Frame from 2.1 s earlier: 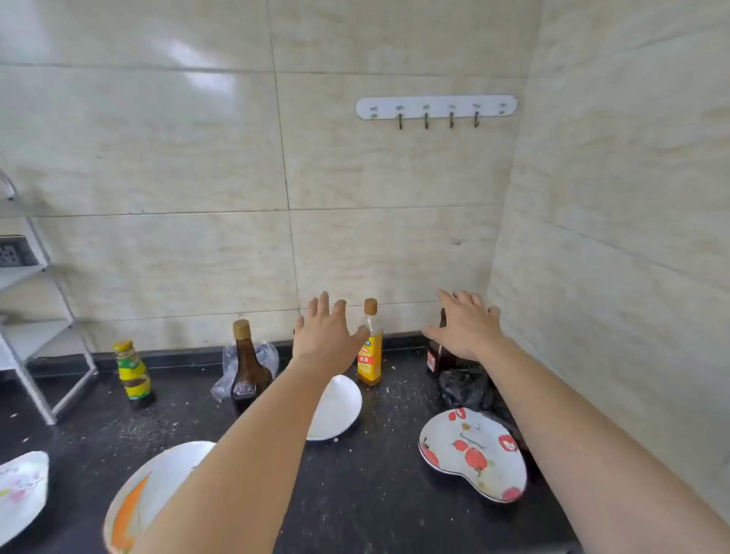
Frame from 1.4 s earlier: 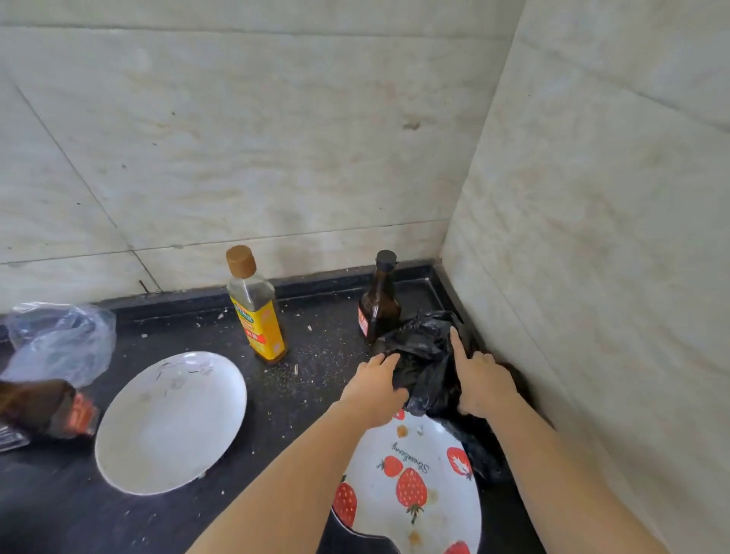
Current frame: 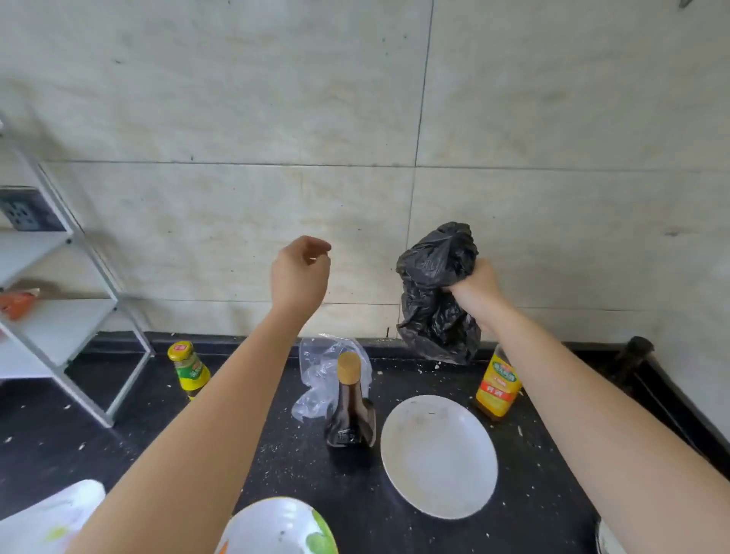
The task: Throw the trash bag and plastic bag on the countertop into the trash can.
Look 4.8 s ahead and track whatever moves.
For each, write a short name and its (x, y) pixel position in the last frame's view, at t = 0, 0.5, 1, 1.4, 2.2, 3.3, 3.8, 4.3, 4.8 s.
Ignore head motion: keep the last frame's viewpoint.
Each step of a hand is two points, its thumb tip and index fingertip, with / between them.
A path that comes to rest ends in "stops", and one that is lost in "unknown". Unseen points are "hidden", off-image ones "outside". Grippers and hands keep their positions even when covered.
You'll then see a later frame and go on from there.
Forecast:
black trash bag: (439, 292) (403, 367) (404, 318) (392, 478) hidden hidden hidden hidden hidden
clear plastic bag: (324, 371) (340, 377) (280, 352) outside hidden hidden hidden hidden hidden
left hand: (317, 260)/(331, 248) (317, 418)/(338, 380) (251, 346)/(252, 322) outside unknown
right hand: (439, 277)/(433, 279) (395, 346)/(393, 351) (402, 298)/(400, 300) (386, 403)/(385, 387) unknown

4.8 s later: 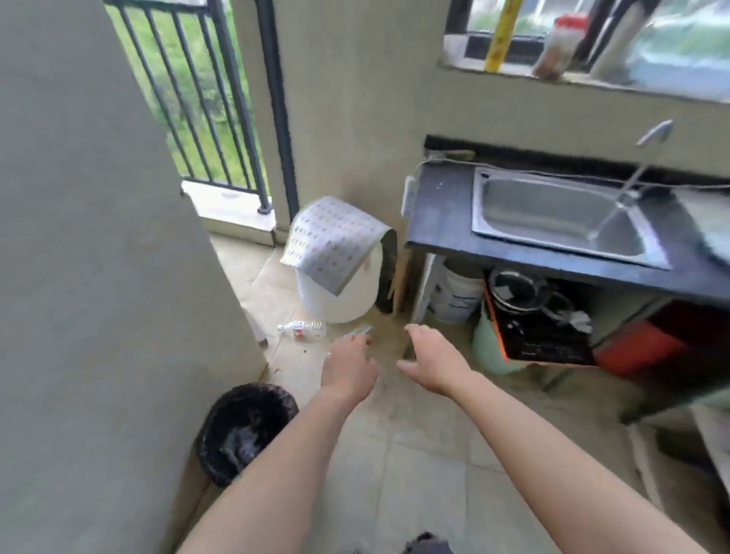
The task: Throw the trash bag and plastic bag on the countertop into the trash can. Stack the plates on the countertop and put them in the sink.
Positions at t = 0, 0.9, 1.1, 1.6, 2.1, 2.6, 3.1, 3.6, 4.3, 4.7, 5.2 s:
left hand: (366, 353)/(367, 337) outside outside outside unknown
right hand: (395, 358)/(405, 323) outside unknown

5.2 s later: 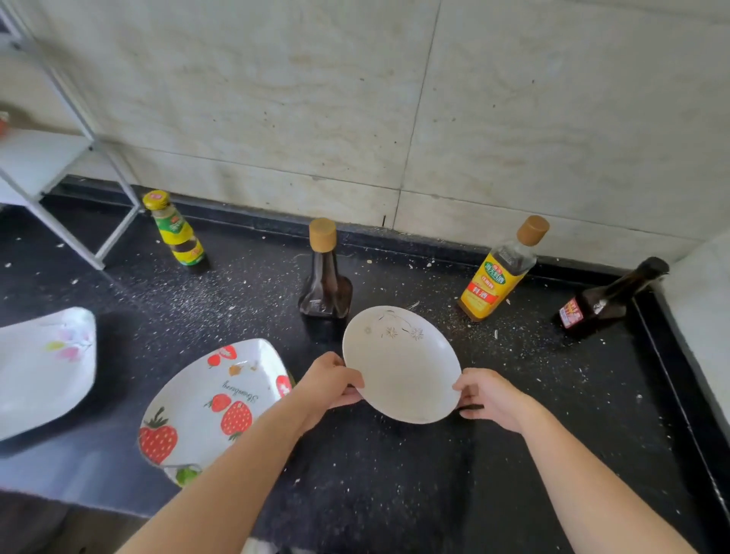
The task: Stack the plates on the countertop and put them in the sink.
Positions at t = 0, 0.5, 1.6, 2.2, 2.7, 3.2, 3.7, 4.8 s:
round white plate: (401, 363) (261, 400) (222, 430) stops
square white floral plate: (40, 371) (40, 371) (40, 371) (40, 376) (26, 364) (208, 407) (209, 406) (119, 426)
left hand: (361, 383)/(354, 369) (182, 437)/(202, 410) (92, 396)/(83, 384) outside outside (136, 393)/(117, 415) (146, 391)/(153, 398) outside
right hand: (454, 391)/(447, 389) (323, 406)/(319, 416) (212, 347)/(231, 346) (80, 376)/(90, 375) (74, 389)/(66, 382) (270, 414)/(268, 443) (275, 409)/(270, 441) outside

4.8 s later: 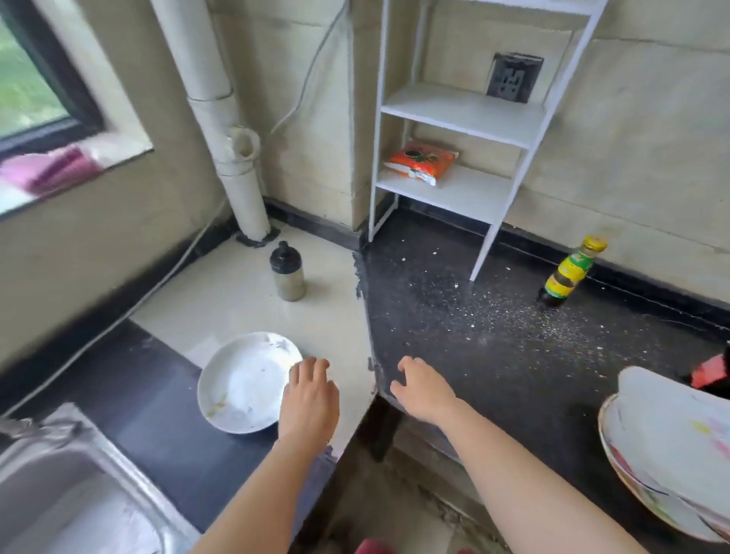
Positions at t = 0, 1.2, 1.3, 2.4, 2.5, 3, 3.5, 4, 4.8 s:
heart-shaped strawberry plate: (625, 463) (625, 463) (625, 463) (625, 463) (625, 463) (672, 533) (654, 506) (452, 496) outside
round plate with carrot pattern: (650, 499) (650, 499) (650, 499) (650, 499) (650, 499) (658, 516) (638, 502) (417, 537) outside
square white floral plate: (682, 440) (682, 440) (682, 440) (682, 440) (682, 440) (685, 385) (642, 369) (356, 404) outside
round white plate with leaf motif and stains: (249, 382) (445, 366) (502, 375) (719, 450) (717, 450) (710, 448) (675, 427) (419, 448) outside
left hand: (324, 383)/(323, 369) (387, 343)/(391, 361) (438, 346)/(443, 365) (644, 417)/(614, 426) (650, 418)/(618, 421) (646, 427)/(633, 437) (605, 413)/(595, 423) (359, 458)/(357, 454) outside
right hand: (392, 378)/(397, 363) (489, 380)/(498, 397) (557, 388)/(555, 410) outside outside outside/(711, 444) (698, 417)/(662, 412) (443, 399)/(425, 404) outside

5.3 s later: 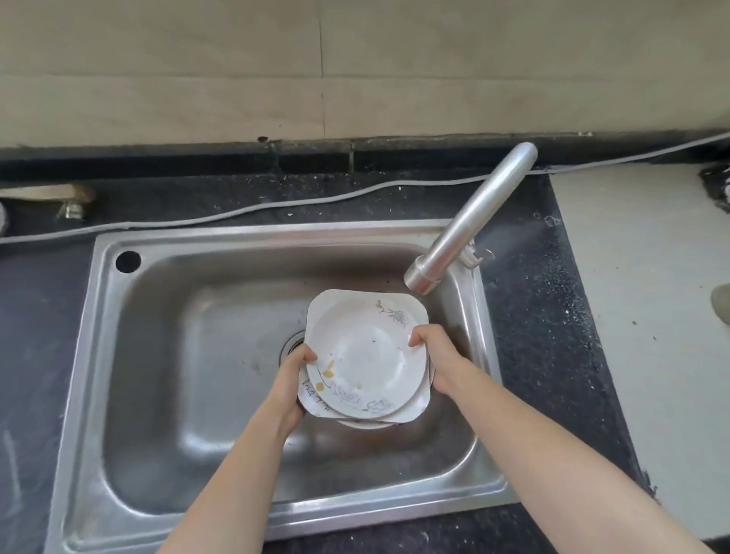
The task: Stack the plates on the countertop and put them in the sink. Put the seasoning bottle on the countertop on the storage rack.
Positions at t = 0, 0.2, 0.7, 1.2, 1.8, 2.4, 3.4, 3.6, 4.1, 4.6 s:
round plate with carrot pattern: (365, 425) (369, 415) (373, 418) (446, 524) hidden hidden hidden hidden hidden hidden
square white floral plate: (323, 300) (323, 294) (331, 307) (506, 402) hidden hidden hidden hidden hidden hidden
round white plate with leaf motif and stains: (366, 355) (368, 347) (378, 357) (443, 449) hidden hidden hidden hidden hidden hidden
left hand: (319, 360)/(337, 352) (323, 356)/(341, 346) (329, 351)/(307, 342) (663, 510)/(651, 478) outside outside unknown
right hand: (409, 349)/(395, 341) (406, 338)/(395, 333) (416, 351)/(420, 336) outside outside outside unknown

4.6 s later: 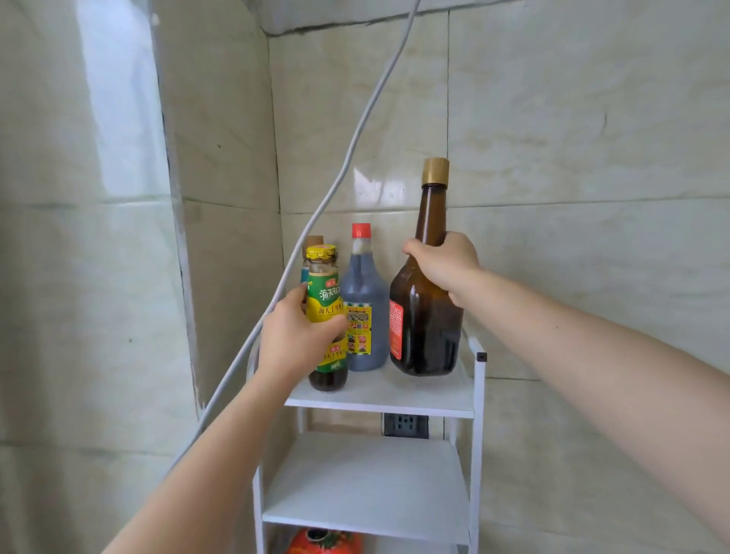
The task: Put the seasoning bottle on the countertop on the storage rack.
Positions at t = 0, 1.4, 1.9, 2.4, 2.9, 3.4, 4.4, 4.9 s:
large brown bottle with tan cap: (427, 286) (419, 257) stops
clear bottle with yellow label: outside outside outside outside outside outside (476, 340) (361, 295)
dark bottle with black cap: outside outside outside outside outside outside (566, 343) (431, 308)
left hand: (341, 323)/(331, 305) (442, 312)/(430, 280) outside outside outside outside (508, 317)/(450, 289) (392, 275)/(339, 249)
right hand: (406, 241)/(416, 246) (490, 280)/(504, 264) outside outside outside outside (553, 294)/(567, 311) (414, 273)/(419, 267)

